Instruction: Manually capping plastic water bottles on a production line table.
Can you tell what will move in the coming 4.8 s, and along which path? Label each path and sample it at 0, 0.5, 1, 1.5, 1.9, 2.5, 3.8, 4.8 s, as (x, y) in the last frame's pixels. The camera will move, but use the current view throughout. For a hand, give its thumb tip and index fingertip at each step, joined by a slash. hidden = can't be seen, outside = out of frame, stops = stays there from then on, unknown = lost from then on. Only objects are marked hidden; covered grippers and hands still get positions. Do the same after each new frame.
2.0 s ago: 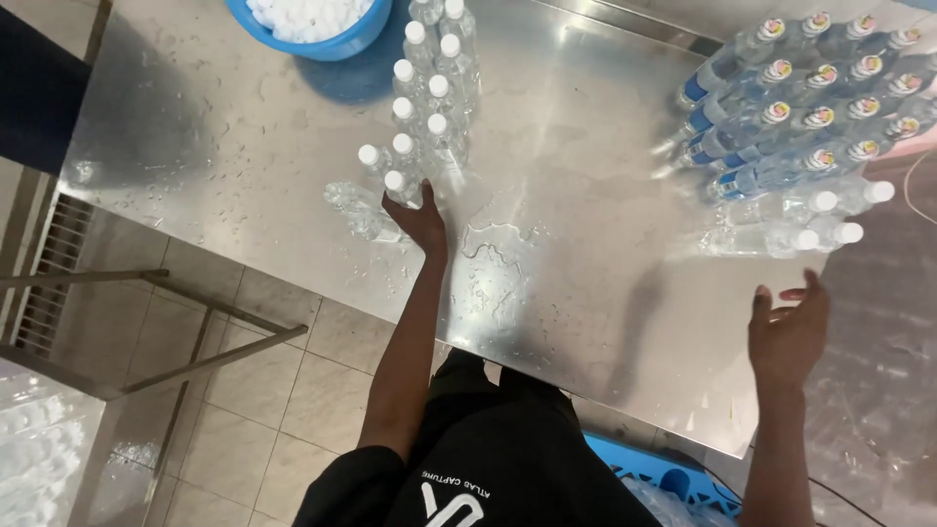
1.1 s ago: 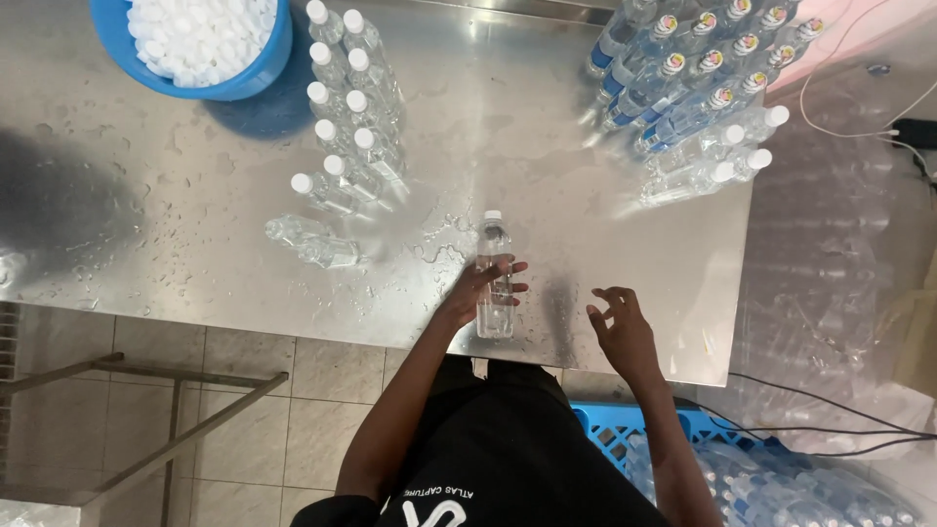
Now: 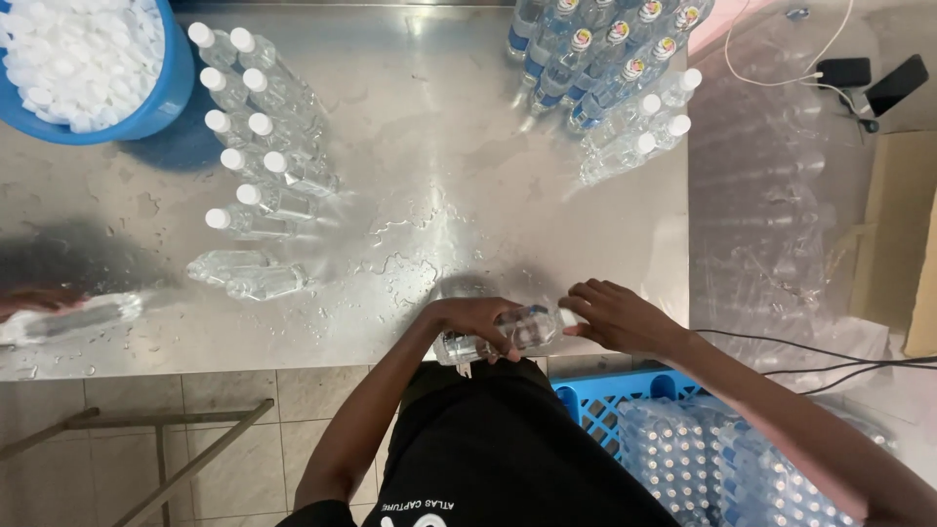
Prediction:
clear water bottle with white cap: (501, 335) (519, 332) (543, 332) (594, 280) (638, 184) stops
clear water bottle with white cap: (284, 203) (284, 203) (284, 203) (284, 203) (284, 203) (284, 203) (436, 288) (439, 289)
left hand: (523, 358)/(534, 319) (546, 356)/(549, 326) (575, 349)/(577, 332) (596, 292)/(621, 259) (493, 246)/(469, 216) (277, 201)/(211, 193) (445, 294)/(438, 270) (453, 306)/(424, 266)
right hand: (564, 328)/(565, 305) (583, 308)/(587, 313) (612, 305)/(619, 321) (659, 264)/(644, 278) (660, 174)/(666, 167) (698, 293)/(678, 298) (464, 312)/(456, 303) (504, 325)/(481, 314)

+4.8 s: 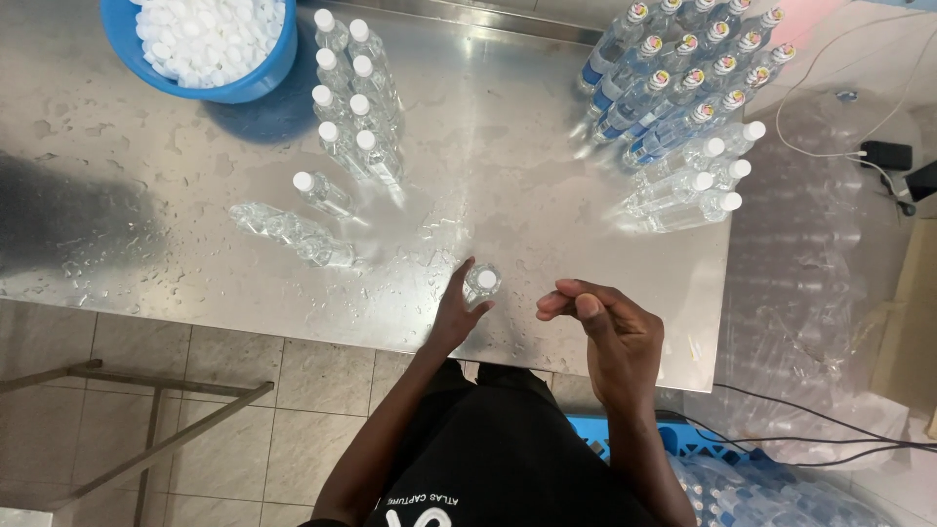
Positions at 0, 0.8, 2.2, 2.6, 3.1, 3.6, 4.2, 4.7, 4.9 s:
clear water bottle with white cap: (480, 287) (475, 250) (531, 333) (547, 345) (557, 379) (564, 353) (604, 327) (661, 222) (667, 224)
left hand: (496, 301)/(473, 260) (497, 269)/(478, 250) (522, 365)/(523, 324) (546, 370)/(547, 327) (547, 380)/(572, 410) (602, 365)/(594, 356) (594, 333)/(619, 303) (521, 308)/(507, 265) (434, 232)/(396, 214)
right hand: (586, 297)/(560, 287) (650, 303)/(633, 286) (576, 344)/(584, 316) (599, 334)/(612, 370) (643, 404)/(648, 363) (652, 321)/(658, 352) (661, 314)/(646, 324) (668, 215)/(682, 206) (677, 227)/(708, 204)

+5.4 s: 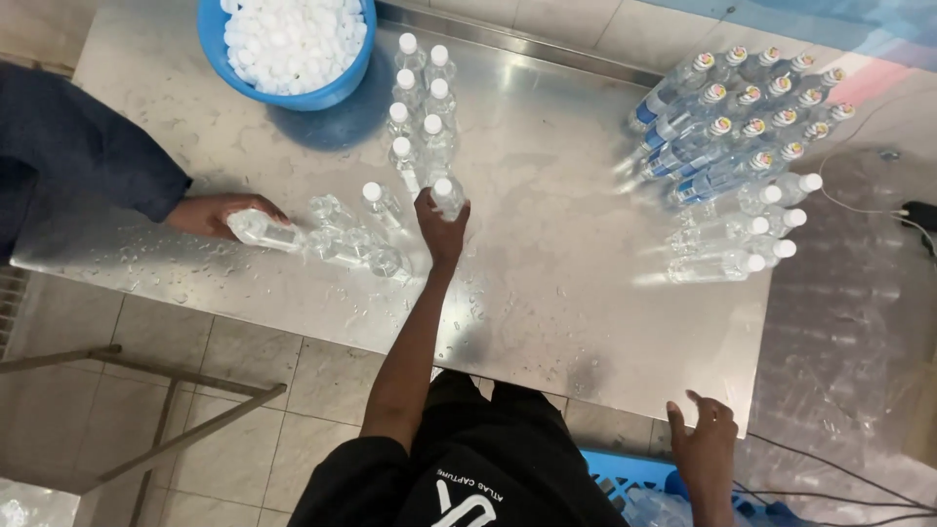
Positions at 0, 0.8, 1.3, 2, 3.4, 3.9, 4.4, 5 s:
clear water bottle with white cap: (447, 201) (512, 280) (517, 296) (540, 339) (552, 358) (552, 385) (593, 368) (729, 312)
left hand: (466, 203)/(433, 194) (514, 279)/(528, 280) (523, 277)/(535, 289) (548, 359)/(551, 344) (572, 381)/(567, 371) (550, 388)/(557, 419) (612, 387)/(593, 354) (636, 334)/(644, 291)
right hand: (669, 404)/(686, 391) (566, 413)/(561, 412) (603, 350)/(599, 343) (593, 336)/(599, 333) (614, 363)/(620, 368) (617, 395)/(623, 369) (626, 360)/(624, 379) (751, 314)/(761, 310)

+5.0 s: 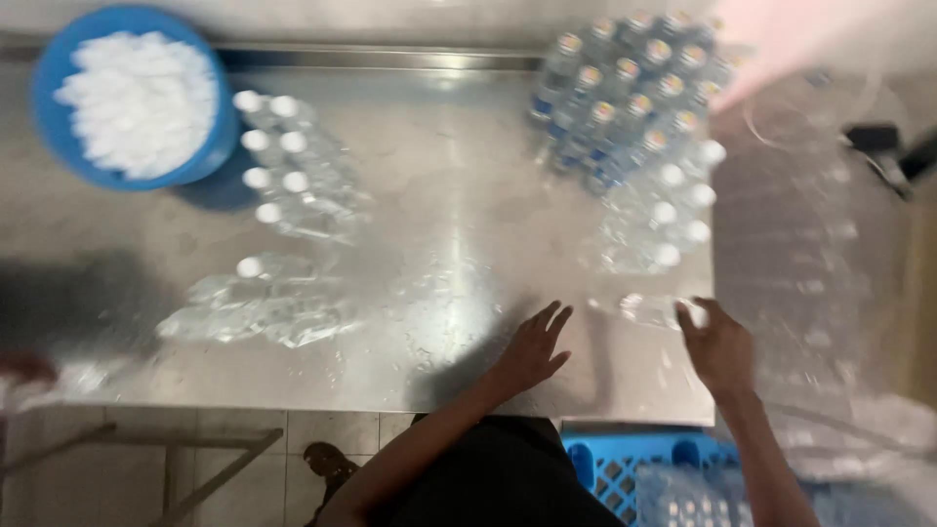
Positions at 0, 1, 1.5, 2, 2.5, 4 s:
clear water bottle with white cap: (656, 312) (666, 276) stops
clear water bottle with white cap: (305, 224) (343, 260) (428, 318) (416, 335) (431, 410) (569, 397)
left hand: (565, 353)/(565, 306) (366, 252)/(333, 246) (427, 303)/(435, 291) (417, 331)/(434, 301) (439, 434)/(487, 381) (576, 420)/(598, 377)

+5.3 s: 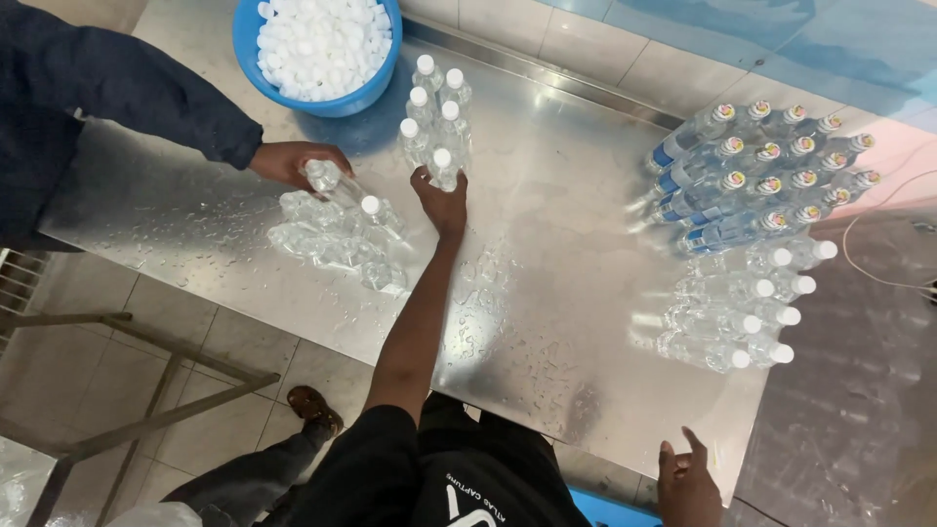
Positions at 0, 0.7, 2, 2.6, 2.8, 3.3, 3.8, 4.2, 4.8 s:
clear water bottle with white cap: (444, 173) (500, 326) (495, 392) (519, 379) (520, 386) (512, 422) (567, 400) (570, 439) (605, 439)
left hand: (460, 174)/(428, 172) (510, 317)/(515, 310) (504, 424)/(531, 398) (522, 403)/(546, 363) (534, 421)/(550, 377) (518, 447)/(544, 451) (559, 425)/(588, 384) (565, 476)/(590, 473) (617, 454)/(636, 457)
right hand: (667, 446)/(688, 431) (611, 437)/(619, 422) (567, 398)/(576, 379) (590, 386)/(587, 411) (589, 388)/(594, 396) (591, 410)/(596, 425) (635, 411)/(622, 420) (651, 456)/(643, 461) (623, 486)/(634, 511)

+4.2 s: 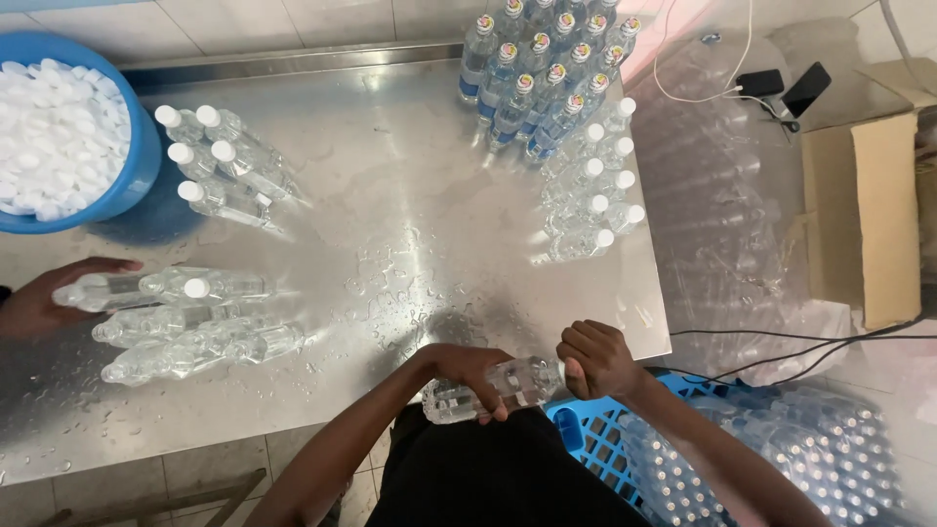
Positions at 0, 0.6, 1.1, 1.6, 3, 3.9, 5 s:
clear water bottle with white cap: (495, 389) (547, 358) (611, 287) (613, 254) stops
clear water bottle with white cap: (228, 203) (228, 203) (228, 203) (228, 203) (402, 331) (443, 385) (565, 343)
left hand: (506, 424)/(531, 404) (568, 362)/(582, 355) (545, 310)/(535, 270) (259, 200)/(196, 225) (422, 335)/(420, 314) (458, 409)/(464, 381) (570, 353)/(587, 334)
right hand: (567, 362)/(569, 366) (583, 385)/(600, 400) (623, 284)/(638, 275) (634, 289)/(661, 262) (448, 314)/(439, 283) (503, 358)/(529, 366) (604, 351)/(616, 375)

